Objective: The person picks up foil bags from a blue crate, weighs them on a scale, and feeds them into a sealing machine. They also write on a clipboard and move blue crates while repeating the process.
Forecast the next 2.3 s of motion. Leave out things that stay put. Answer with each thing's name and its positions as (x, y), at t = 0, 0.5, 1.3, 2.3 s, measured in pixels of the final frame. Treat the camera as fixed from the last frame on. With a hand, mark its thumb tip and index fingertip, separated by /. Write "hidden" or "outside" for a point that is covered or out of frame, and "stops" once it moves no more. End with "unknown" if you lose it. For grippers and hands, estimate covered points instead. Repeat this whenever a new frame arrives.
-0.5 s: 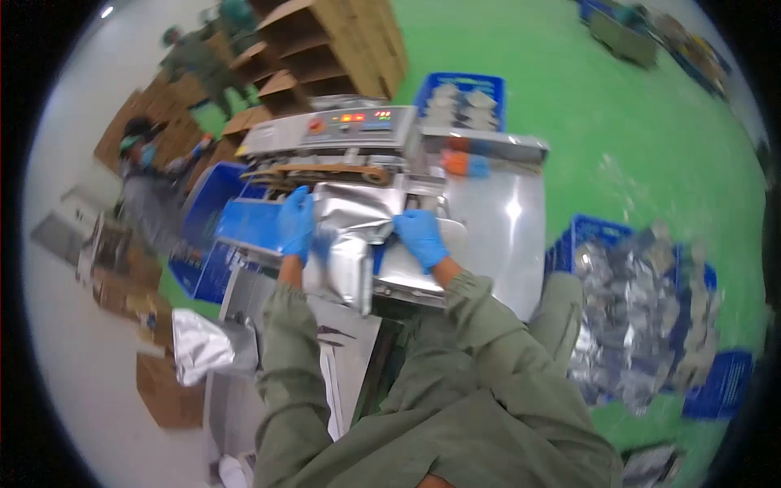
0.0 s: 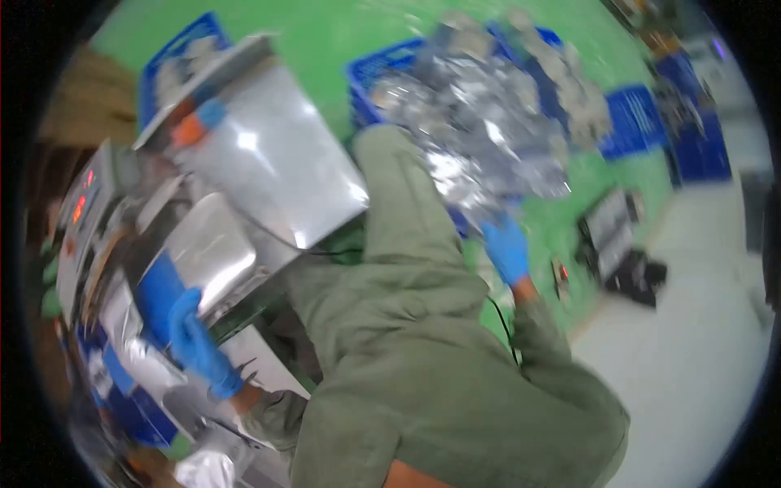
silver foil bag: (470, 193) (383, 207) (140, 269) (152, 235)
left hand: (190, 310)/(195, 293) (210, 309)/(211, 297) (120, 321)/(114, 306) (103, 263)/(113, 259)
right hand: (494, 226)/(494, 215) (494, 186)/(501, 181) (86, 233)/(73, 239) (172, 175)/(180, 187)

